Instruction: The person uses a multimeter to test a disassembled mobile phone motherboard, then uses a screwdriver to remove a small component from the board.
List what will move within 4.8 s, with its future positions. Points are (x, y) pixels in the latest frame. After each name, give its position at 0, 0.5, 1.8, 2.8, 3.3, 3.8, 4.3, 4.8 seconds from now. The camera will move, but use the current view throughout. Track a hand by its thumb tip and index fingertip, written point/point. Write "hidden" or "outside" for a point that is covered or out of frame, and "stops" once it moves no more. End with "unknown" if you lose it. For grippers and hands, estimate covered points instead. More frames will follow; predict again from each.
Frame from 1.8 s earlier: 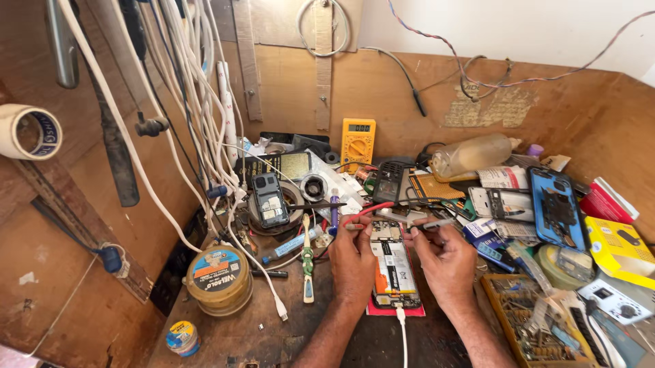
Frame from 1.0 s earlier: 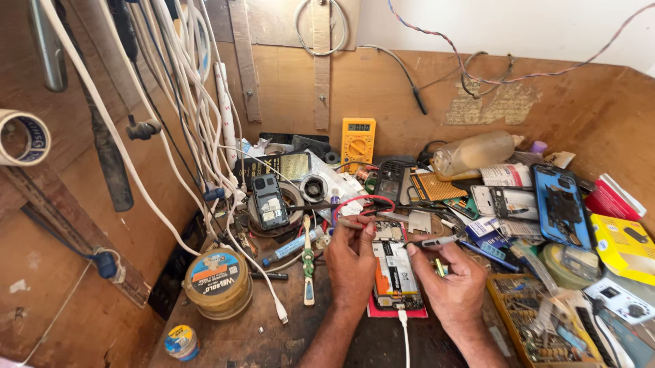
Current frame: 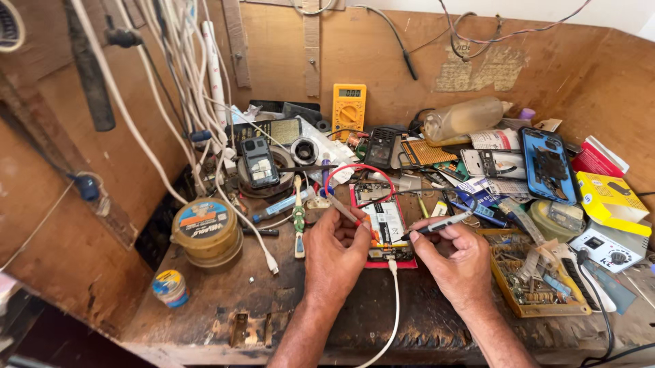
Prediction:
red multimeter probe: (346, 213) (343, 219) (323, 229) (320, 237) (319, 237) (318, 237) stops
black and gray multimeter probe: (442, 224) (423, 238) (429, 250) (424, 257) (426, 257) stops
left hand: (367, 224)/(364, 218) (362, 236)/(359, 227) (342, 253)/(340, 242) (338, 255)/(336, 247) (339, 258)/(335, 249) (336, 258)/(334, 247) stops
right hand: (415, 238)/(414, 230) (401, 255)/(400, 245) (401, 266)/(400, 260) (398, 272)/(398, 264) (400, 271)/(405, 261) stops

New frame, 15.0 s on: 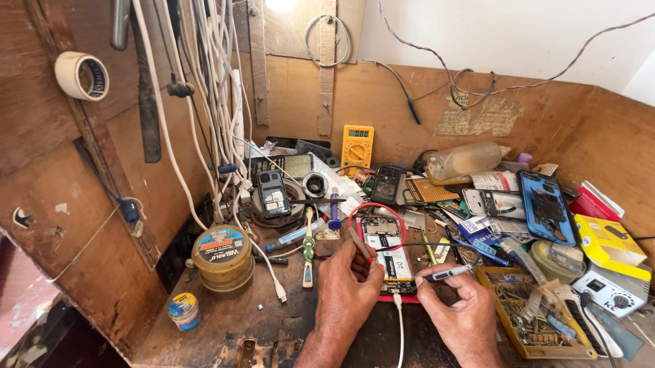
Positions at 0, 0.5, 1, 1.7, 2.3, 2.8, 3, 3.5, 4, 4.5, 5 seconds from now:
red multimeter probe: (360, 245) (362, 244) (360, 252) (350, 231) (355, 234) stops
black and gray multimeter probe: (447, 273) (445, 271) (451, 266) (439, 248) (439, 254) (438, 255) (436, 255) (437, 256) stops
left hand: (376, 264)/(372, 256) (377, 264)/(370, 255) (376, 263)/(367, 257) (366, 245)/(358, 245) (370, 251)/(362, 242) (370, 250)/(363, 242) stops
right hand: (422, 285)/(421, 275) (421, 282)/(422, 274) (423, 275)/(423, 271) (413, 258)/(412, 255) stops

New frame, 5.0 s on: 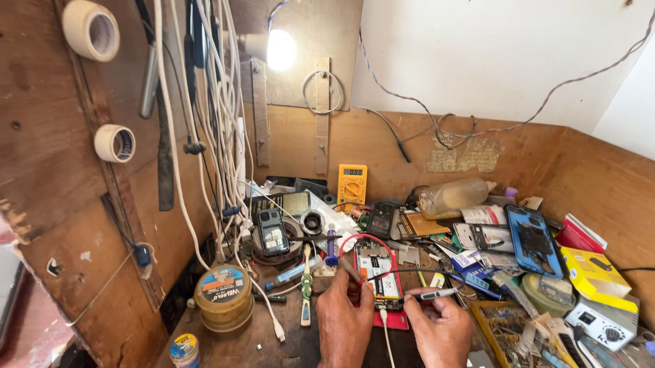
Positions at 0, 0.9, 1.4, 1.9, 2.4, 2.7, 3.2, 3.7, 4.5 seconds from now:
red multimeter probe: (351, 271) (351, 270) (352, 271) (351, 270) (366, 276) (357, 269) (322, 224) (309, 226) (309, 226)
black and gray multimeter probe: (434, 294) (437, 296) (437, 296) (435, 294) (405, 285) (372, 277) (317, 216) (322, 227) (322, 227)
disassembled phone with white and orange battery: (380, 276) (380, 276) (380, 276) (380, 276) (380, 276) (380, 276) (380, 276) (376, 259) (374, 251)
left hand: (367, 283)/(359, 275) (365, 285)/(360, 277) (364, 286)/(359, 276) (366, 286)/(359, 279) (384, 279)/(375, 276) (379, 272)/(375, 273) (330, 227)/(312, 211) (398, 267)/(352, 248) (371, 250)/(370, 254)
right hand: (409, 298)/(410, 291) (411, 301)/(413, 294) (411, 299)/(414, 293) (410, 300)/(413, 294) (400, 292)/(401, 277) (386, 290)/(385, 282) (415, 277)/(415, 270) (417, 279)/(431, 274) (422, 281)/(433, 283)

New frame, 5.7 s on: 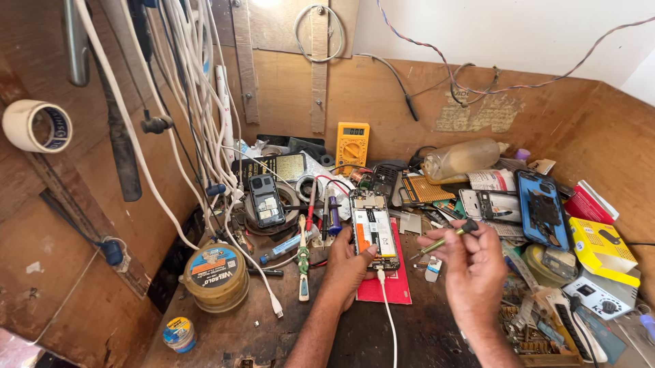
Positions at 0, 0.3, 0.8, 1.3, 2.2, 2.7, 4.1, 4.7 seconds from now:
small yellow-green screwdriver: (440, 242) (430, 241) (427, 245) (425, 245) (421, 245) (421, 241) (423, 244) (415, 237)
right hand: (450, 234)/(453, 223) (423, 245)/(453, 210) (419, 248)/(446, 217) (417, 247)/(444, 217) (410, 248)/(438, 217) (404, 249)/(428, 216) (418, 245)/(439, 215) (406, 242)/(423, 213)

